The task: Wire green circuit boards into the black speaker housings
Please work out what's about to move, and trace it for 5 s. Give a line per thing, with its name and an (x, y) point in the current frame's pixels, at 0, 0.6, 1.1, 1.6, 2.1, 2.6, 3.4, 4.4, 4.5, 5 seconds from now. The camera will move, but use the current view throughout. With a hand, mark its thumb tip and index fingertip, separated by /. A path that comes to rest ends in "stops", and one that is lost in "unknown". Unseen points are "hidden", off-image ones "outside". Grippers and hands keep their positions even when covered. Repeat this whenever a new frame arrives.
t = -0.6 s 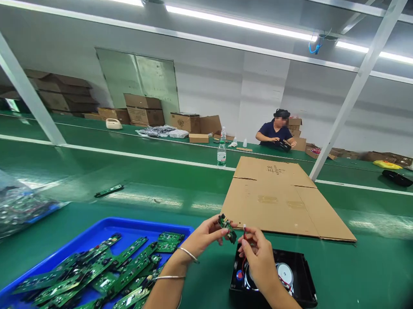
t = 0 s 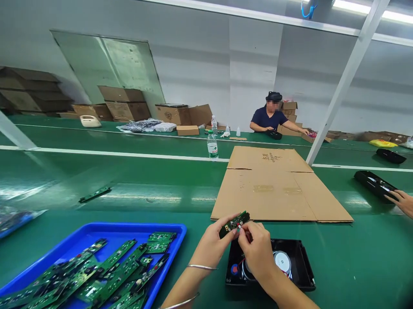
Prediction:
green circuit board: (234, 224) (244, 221) (214, 258) (259, 262) (254, 255) stops
left hand: (239, 229)/(240, 214) (244, 222)/(247, 222) (227, 261)/(223, 243) (269, 265)/(261, 255) (261, 254)/(255, 248) (258, 255)/(255, 244) (257, 257)/(259, 247) (253, 256)/(261, 249) (254, 256)/(262, 250) (256, 253)/(261, 248)
right hand: (243, 230)/(239, 237) (246, 228)/(240, 236) (284, 256)/(272, 261) (279, 251)/(274, 259) (275, 259)/(274, 267) (270, 251)/(261, 253) (265, 261)/(268, 272) (263, 259)/(263, 269) (261, 260)/(261, 259) (263, 259)/(261, 253)

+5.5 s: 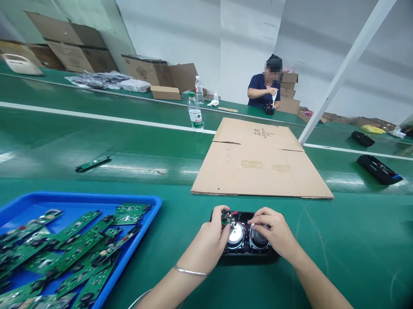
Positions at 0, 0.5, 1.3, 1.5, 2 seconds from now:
green circuit board: (228, 219) (232, 223) (236, 227) (240, 228) (240, 230)
left hand: (227, 223)/(230, 212) (230, 228)/(235, 215) (232, 232)/(240, 219) (233, 235)/(244, 224) (234, 234)/(245, 224)
right hand: (252, 225)/(248, 228) (246, 232)/(246, 241) (246, 234)/(246, 241) (246, 234)/(245, 240) (245, 235)/(237, 222)

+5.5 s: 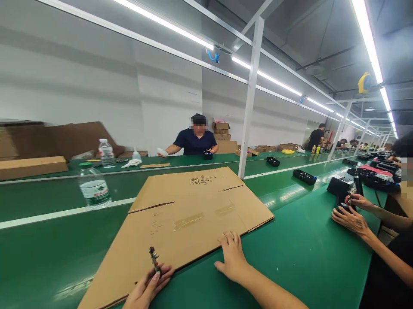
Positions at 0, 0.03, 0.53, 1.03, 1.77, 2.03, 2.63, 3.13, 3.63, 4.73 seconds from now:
green circuit board: (155, 261) (154, 262) (148, 262) (148, 263) (148, 265) (150, 260) (121, 271) (115, 282) (125, 277) (169, 273)
black speaker housing: (208, 154) (208, 154) (208, 154) (208, 154) (208, 154) (208, 154) (193, 191) (176, 233) (207, 282) (216, 276)
right hand: (215, 265)/(217, 240) (215, 261)/(218, 238) (221, 242)/(221, 237) (223, 240)/(222, 237) (225, 239)/(223, 237) (215, 226)/(212, 221) (184, 206)/(188, 200) (199, 229)/(196, 233) (212, 301)/(211, 302) (183, 277)/(179, 285)

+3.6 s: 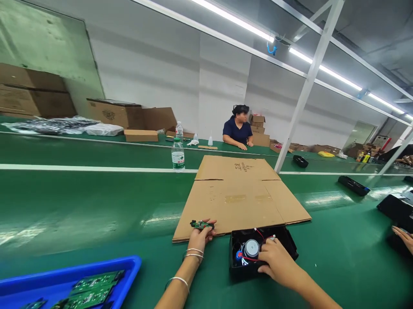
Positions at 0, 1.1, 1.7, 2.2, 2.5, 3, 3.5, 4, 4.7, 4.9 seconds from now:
green circuit board: (203, 225) (240, 233) (242, 242) (246, 243) (247, 244) (237, 261) (249, 235) stops
left hand: (214, 227)/(209, 221) (239, 232)/(237, 223) (242, 246)/(237, 234) (245, 253)/(242, 236) (249, 255)/(245, 237) (246, 268)/(245, 253) (257, 237)/(252, 231) (254, 238)/(248, 229) (256, 240)/(252, 230) (253, 240)/(251, 232)
right hand: (260, 268)/(259, 268) (250, 240)/(247, 245) (253, 242)/(246, 248) (252, 244)/(249, 255) (249, 245)/(247, 254) (274, 240)/(269, 233) (260, 236)/(256, 231) (254, 240)/(251, 243) (257, 241)/(257, 248) (256, 243)/(254, 246)

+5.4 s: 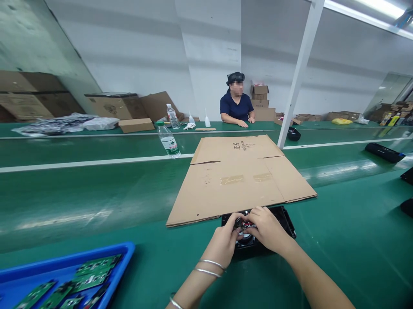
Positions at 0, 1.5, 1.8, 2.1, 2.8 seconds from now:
right hand: (245, 229)/(245, 224) (248, 227)/(248, 234) (249, 228)/(251, 235) (247, 228)/(245, 216) (256, 253)/(249, 209)

